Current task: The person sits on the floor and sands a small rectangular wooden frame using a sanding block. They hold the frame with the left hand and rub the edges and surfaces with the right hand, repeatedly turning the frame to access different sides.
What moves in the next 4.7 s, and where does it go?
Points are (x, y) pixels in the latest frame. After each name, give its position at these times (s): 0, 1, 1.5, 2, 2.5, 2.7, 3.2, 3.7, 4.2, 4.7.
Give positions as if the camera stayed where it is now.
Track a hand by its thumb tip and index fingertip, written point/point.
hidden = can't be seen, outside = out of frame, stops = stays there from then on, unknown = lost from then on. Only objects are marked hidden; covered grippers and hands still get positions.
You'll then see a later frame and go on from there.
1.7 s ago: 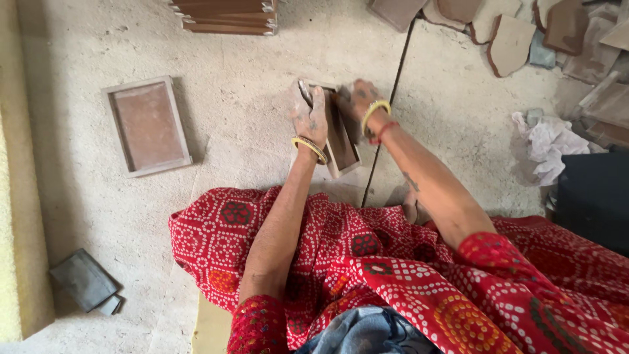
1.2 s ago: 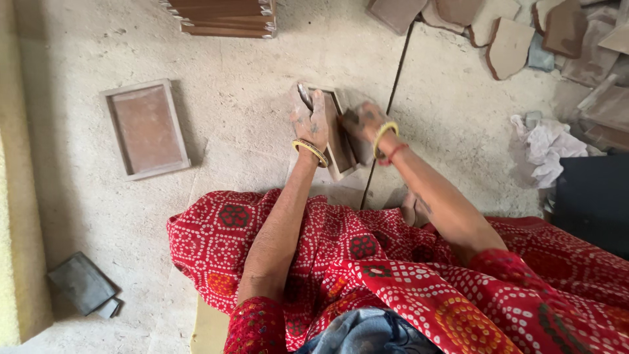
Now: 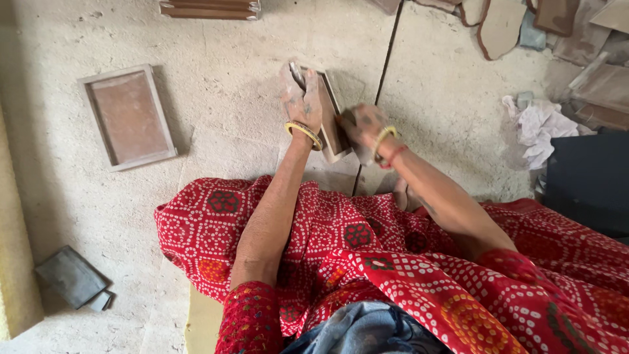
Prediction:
small rectangular brown tray-like frame: (324, 111) (326, 112) (329, 115) (324, 113) (312, 100) (315, 98) (328, 97) stops
gray folded sandpaper: (357, 138) (365, 153) (343, 99) (365, 152) (361, 123) (362, 127) (352, 105) (363, 124) (356, 115) (353, 104)
left hand: (309, 71)/(290, 60) (312, 75)/(296, 66) (315, 73)/(296, 62) (313, 74)/(300, 67) (297, 73)/(272, 66) (296, 63)/(285, 51) (317, 63)/(303, 47) (317, 67)/(304, 52) (316, 68)/(301, 53) (315, 60)/(299, 46)
right hand: (341, 117)/(346, 124) (345, 139)/(356, 145) (326, 76)/(343, 72) (346, 136)/(359, 140) (351, 105)/(363, 118) (346, 113)/(357, 121) (344, 108)/(350, 87) (353, 122)/(363, 118) (348, 107)/(345, 95) (340, 79)/(348, 86)

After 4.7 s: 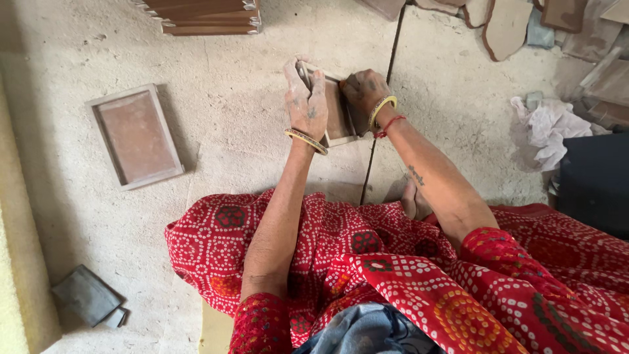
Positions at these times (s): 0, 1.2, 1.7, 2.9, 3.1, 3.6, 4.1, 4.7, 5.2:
small rectangular brown tray-like frame: (328, 106) (331, 107) (334, 108) (312, 72) (310, 82) (309, 90) (311, 90) (310, 87) (315, 95)
gray folded sandpaper: (357, 109) (376, 141) (357, 110) (378, 127) (364, 130) (341, 123) (336, 101) (352, 140) (342, 123)
left hand: (317, 70)/(300, 56) (319, 72)/(307, 59) (323, 72)/(309, 57) (314, 105)/(299, 98) (310, 85)/(269, 66) (308, 73)/(292, 63) (312, 76)/(291, 65) (313, 72)/(295, 61) (319, 84)/(303, 74)
right hand: (343, 84)/(351, 91) (359, 131)/(364, 131) (342, 88)/(350, 91) (365, 105)/(373, 118) (352, 108)/(366, 124) (324, 98)/(333, 107) (315, 70)/(325, 72) (330, 118)/(343, 126) (326, 100)/(329, 104)

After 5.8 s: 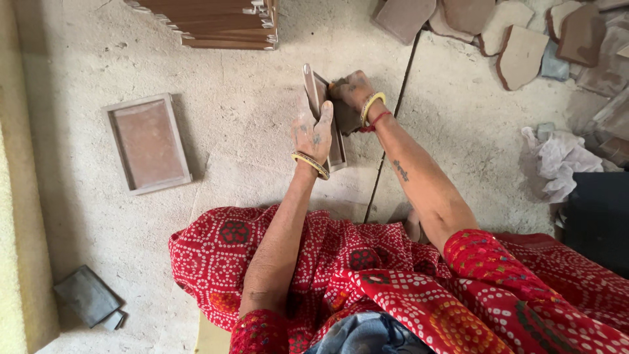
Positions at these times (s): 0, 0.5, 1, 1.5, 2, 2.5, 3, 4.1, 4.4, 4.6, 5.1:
small rectangular brown tray-like frame: (325, 116) (323, 117) (323, 112) (325, 112) (323, 115) (305, 120) (320, 117) (323, 114) (334, 114) (334, 111) (333, 118)
gray folded sandpaper: (345, 109) (340, 112) (359, 146) (346, 114) (362, 162) (368, 146) (359, 144) (371, 150) (368, 154) (367, 153) (388, 108)
left hand: (328, 103)/(303, 88) (324, 102)/(309, 91) (324, 95)/(307, 88) (328, 99)/(312, 90) (319, 82)/(307, 77) (294, 103)/(267, 76) (314, 101)/(290, 76) (315, 97)/(295, 76) (336, 98)/(309, 68) (334, 96)/(307, 65) (316, 118)/(304, 83)
right hand: (324, 94)/(324, 92) (323, 86)/(327, 88) (340, 131)/(346, 135) (326, 91)/(335, 91) (339, 137)/(354, 149) (362, 129)/(366, 136) (341, 119)/(349, 127) (353, 146)/(358, 140) (349, 139)/(362, 142) (351, 138)/(359, 138) (389, 94)/(393, 88)

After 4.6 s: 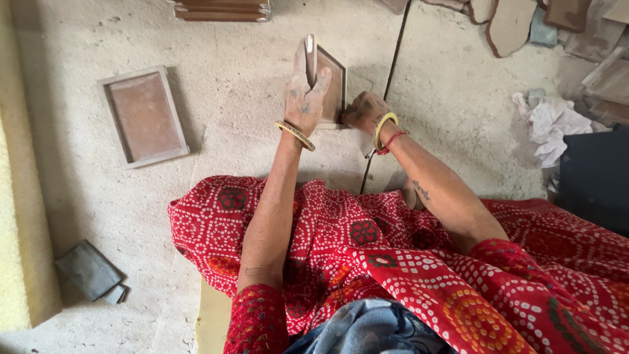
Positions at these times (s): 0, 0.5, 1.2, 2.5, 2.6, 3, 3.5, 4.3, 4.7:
small rectangular brown tray-like frame: (327, 85) (327, 93) (326, 109) (345, 97) (338, 110) (328, 118) (330, 118) (330, 104) (331, 88)
gray folded sandpaper: (362, 132) (381, 84) (347, 91) (379, 55) (361, 72) (371, 84) (364, 86) (332, 98) (410, 91)
left hand: (326, 68)/(300, 39) (310, 94)/(297, 59) (313, 113)/(312, 88) (325, 153)/(317, 106) (323, 161)/(327, 114) (326, 116)/(328, 99) (332, 113)/(333, 102) (322, 123)/(327, 114) (313, 98)/(326, 101)
right hand: (346, 117)/(354, 118) (381, 70)/(385, 64) (336, 97)/(338, 79) (370, 64)/(374, 64) (353, 77)/(359, 59) (357, 88)/(353, 67) (346, 90)/(351, 71) (329, 105)/(324, 85) (411, 89)/(410, 79)

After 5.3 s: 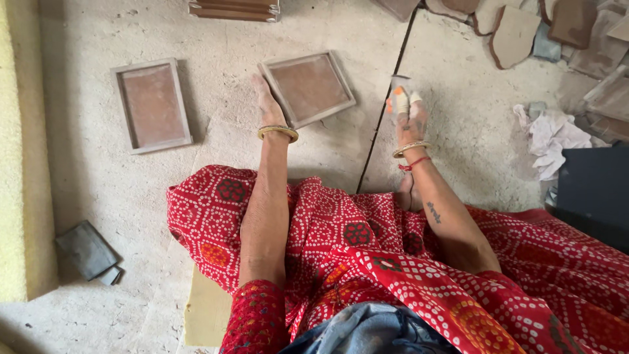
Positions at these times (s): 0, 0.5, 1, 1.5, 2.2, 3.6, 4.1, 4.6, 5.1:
small rectangular brown tray-like frame: (307, 88) (334, 93) (335, 94) (336, 96) (326, 103) (328, 113) stops
gray folded sandpaper: (399, 92) (392, 87) (367, 73) (334, 76) (390, 76) (338, 78) (337, 72) (311, 68) (281, 68)
left hand: (250, 70)/(270, 62) (312, 89)/(303, 72) (324, 97)/(318, 74) (322, 104)/(320, 81) (308, 100)/(297, 60) (320, 106)/(321, 70) (315, 106)/(310, 70) (309, 109)/(311, 89) (298, 96)/(315, 94)
right hand: (404, 93)/(408, 85) (392, 96)/(388, 88) (363, 81)/(363, 64) (336, 80)/(331, 60) (393, 90)/(389, 75) (340, 98)/(343, 69) (332, 90)/(338, 63) (310, 91)/(315, 78) (279, 96)/(279, 66)

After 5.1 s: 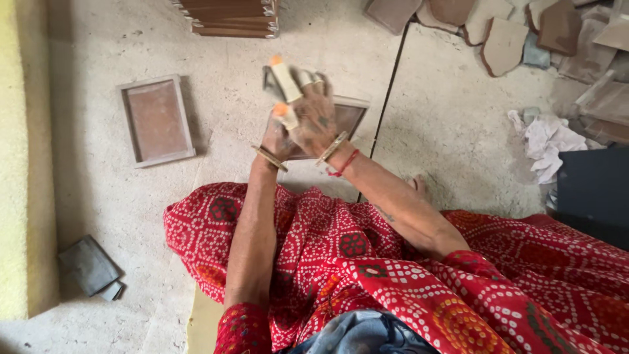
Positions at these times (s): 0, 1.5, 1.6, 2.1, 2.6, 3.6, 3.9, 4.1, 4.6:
small rectangular brown tray-like frame: (324, 126) (346, 102) (346, 111) (319, 120) (324, 118) (329, 112) (340, 108) (310, 127) (305, 119)
gray folded sandpaper: (279, 83) (396, 32) (367, 43) (333, 66) (291, 82) (360, 70) (360, 35) (282, 67) (331, 82)
left hand: (296, 109)/(312, 107) (324, 142)/(327, 114) (324, 144)/(335, 113) (317, 114)/(307, 94) (304, 108)/(313, 102) (322, 110)/(317, 96) (328, 139)/(332, 104) (307, 140)/(300, 125) (296, 117)/(292, 93)
right hand: (278, 110)/(277, 81) (396, 49)/(384, 41) (368, 56)/(369, 53) (324, 83)/(333, 57) (297, 96)/(302, 74) (367, 78)/(362, 76) (367, 49)/(357, 59) (292, 86)/(291, 69) (323, 89)/(326, 73)

